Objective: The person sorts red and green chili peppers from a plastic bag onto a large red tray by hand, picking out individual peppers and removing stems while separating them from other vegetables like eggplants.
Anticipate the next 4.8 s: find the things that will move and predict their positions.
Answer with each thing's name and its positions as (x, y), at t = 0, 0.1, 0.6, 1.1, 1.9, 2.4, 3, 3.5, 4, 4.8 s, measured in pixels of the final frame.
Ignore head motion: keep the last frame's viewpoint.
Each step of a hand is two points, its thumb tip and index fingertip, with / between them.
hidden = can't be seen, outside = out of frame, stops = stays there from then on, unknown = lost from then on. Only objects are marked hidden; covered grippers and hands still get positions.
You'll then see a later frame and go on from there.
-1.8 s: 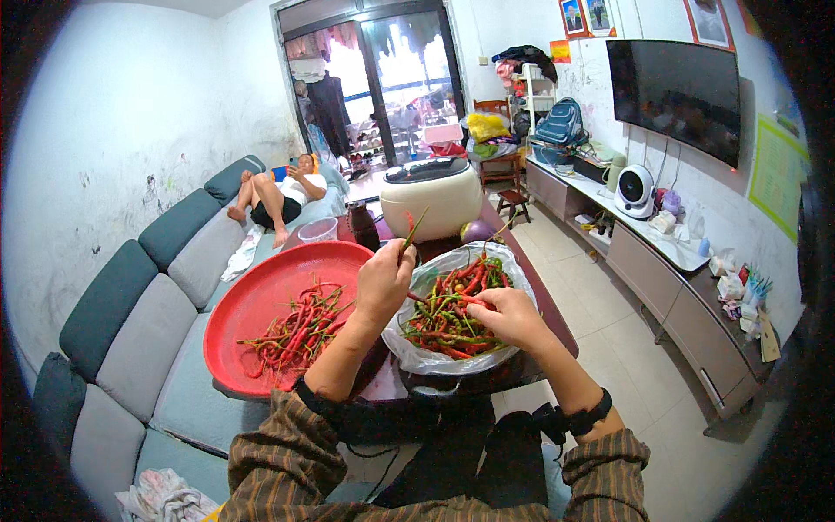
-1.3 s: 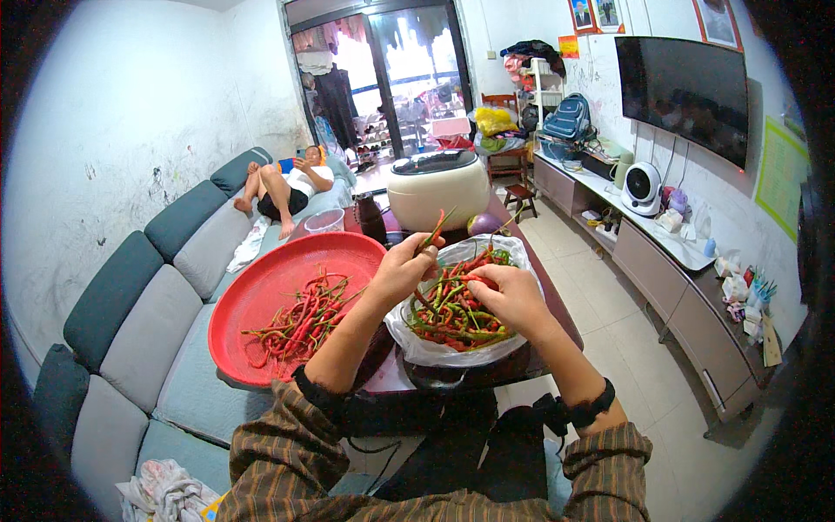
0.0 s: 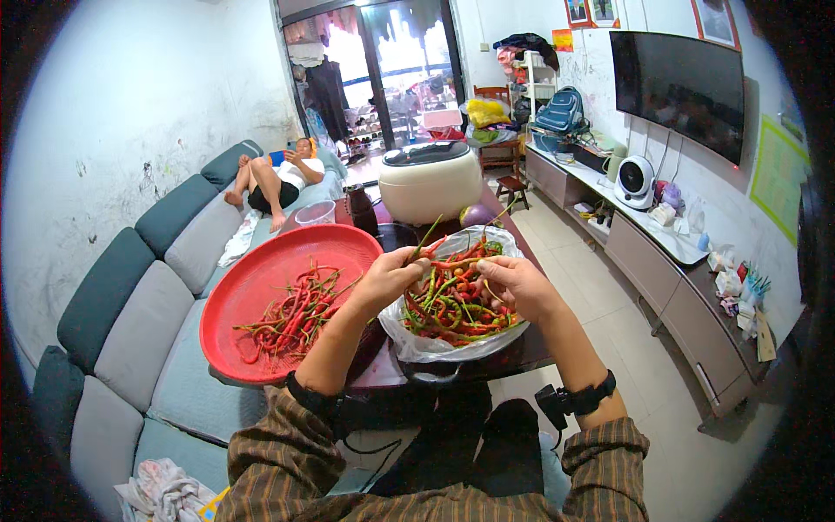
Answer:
bunch of red and green chili peppers: (421, 254) (421, 255) (427, 258) (438, 263) (428, 231) (269, 223) hidden hidden hidden hidden
left hand: (429, 263)/(436, 260) (428, 262)/(433, 261) (430, 264)/(437, 265) (437, 272)/(443, 276) (422, 227)/(431, 231) (271, 235)/(273, 225) (426, 319)/(431, 315) (432, 294)/(432, 283) (415, 295)/(422, 288) (430, 349)/(422, 310)
right hand: (478, 265)/(470, 273) (484, 257)/(472, 263) (456, 277)/(450, 269) (454, 266)/(447, 267) (426, 307)/(433, 307) (442, 318)/(443, 300) (450, 320)/(458, 317) (463, 272)/(460, 274) (442, 323)/(444, 293) (454, 336)/(459, 328)

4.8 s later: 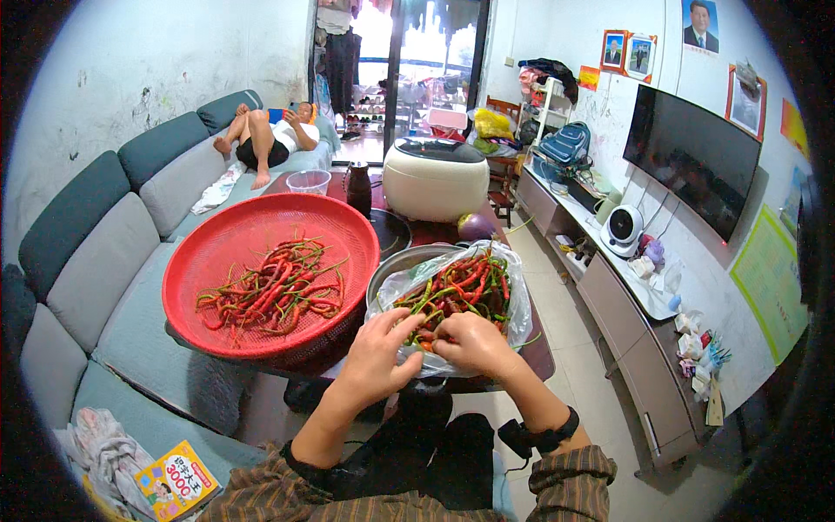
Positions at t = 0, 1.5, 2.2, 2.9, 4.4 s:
bunch of long green and red chili peppers: hidden (435, 272) (459, 274) (474, 271) (441, 240)
left hand: (416, 354)/(416, 312) (414, 299)/(416, 287) (453, 289)/(458, 283) (454, 282)/(456, 284) (410, 234)/(431, 236)
right hand: (439, 343)/(444, 336) (460, 259)/(480, 267) (466, 295)/(476, 295) (474, 285)/(476, 282) (460, 216)/(463, 219)

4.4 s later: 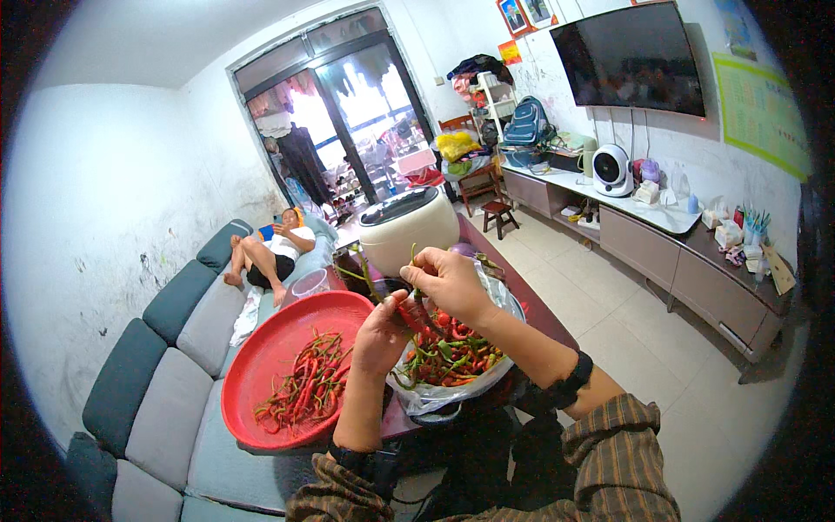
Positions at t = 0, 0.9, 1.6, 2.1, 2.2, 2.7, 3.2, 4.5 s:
bunch of long green and red chili peppers: (391, 298) (303, 302) (313, 360) (313, 360) (313, 360) hidden hidden hidden
curled red chili pepper: hidden hidden hidden (421, 287) (394, 288) (306, 326) hidden hidden
left hand: (385, 298)/(404, 291) (301, 302)/(314, 295) (442, 344)/(435, 309) (434, 306)/(436, 304) (409, 295)/(417, 297) (300, 321)/(316, 317) (293, 372)/(284, 378) (436, 331)/(436, 323)
right hand: (407, 268)/(415, 268) (436, 320)/(433, 309) (453, 323)/(461, 311) (451, 295)/(449, 301) (455, 300)/(453, 304) (460, 326)/(457, 320) (469, 328)/(468, 326) (480, 300)/(479, 285)

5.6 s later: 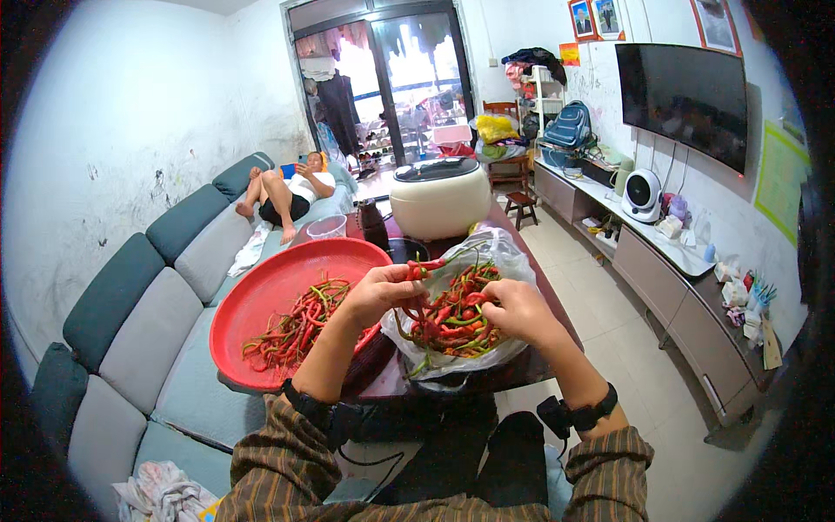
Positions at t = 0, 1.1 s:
left hand: (420, 283)/(432, 271) (431, 266)/(437, 255)
right hand: (489, 297)/(491, 289) (454, 303)/(456, 296)

